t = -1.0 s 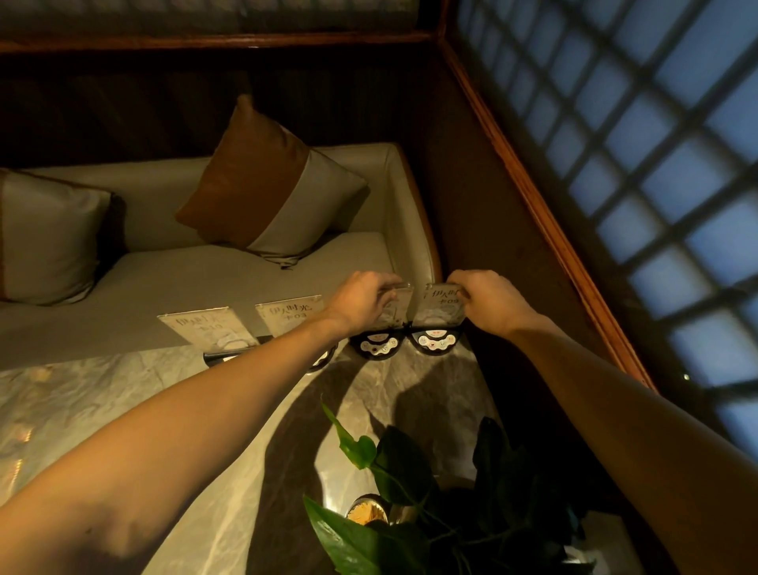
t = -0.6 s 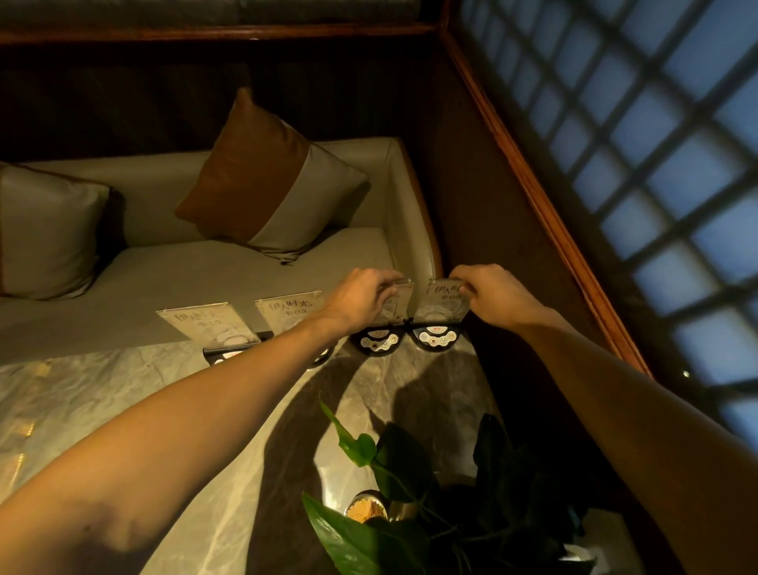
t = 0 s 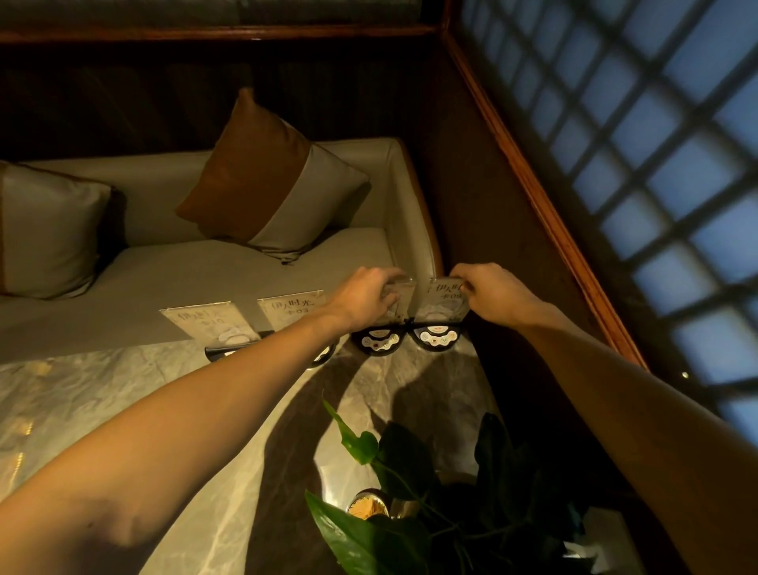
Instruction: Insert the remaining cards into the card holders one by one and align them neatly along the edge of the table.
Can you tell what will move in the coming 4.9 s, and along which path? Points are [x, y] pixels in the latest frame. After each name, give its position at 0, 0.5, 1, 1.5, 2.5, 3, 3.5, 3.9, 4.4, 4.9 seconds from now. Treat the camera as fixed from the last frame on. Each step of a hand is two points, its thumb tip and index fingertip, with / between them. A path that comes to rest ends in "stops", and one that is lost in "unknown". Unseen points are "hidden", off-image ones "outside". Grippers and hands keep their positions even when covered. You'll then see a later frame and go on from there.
left hand: [395, 297]/[405, 274] [366, 297]/[377, 278] [362, 288]/[377, 278] [367, 287]/[379, 277] [365, 286]/[374, 275] [364, 292]/[369, 264] [286, 318]/[296, 298] [283, 295]/[294, 286] [300, 295]/[311, 288] [296, 295]/[306, 288]
right hand: [464, 293]/[451, 284] [457, 297]/[447, 286] [459, 297]/[446, 286] [462, 296]/[448, 284] [460, 298]/[446, 286] [458, 299]/[448, 274] [352, 286]/[346, 253] [390, 293]/[386, 285] [392, 296]/[386, 289] [384, 298]/[382, 292]

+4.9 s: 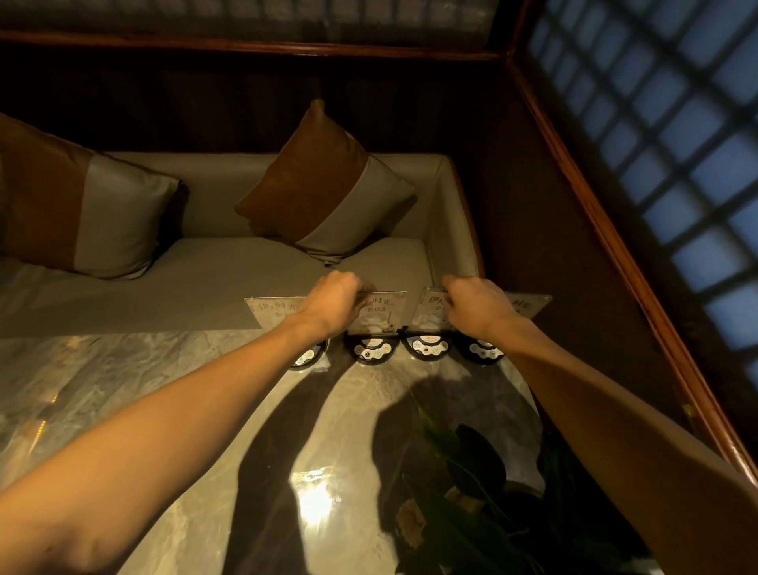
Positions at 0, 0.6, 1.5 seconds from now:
left hand: [368, 295]/[375, 290] [297, 317]/[312, 294] [317, 307]/[328, 292]
right hand: [449, 307]/[446, 300] [397, 301]/[387, 301] [391, 306]/[384, 298]

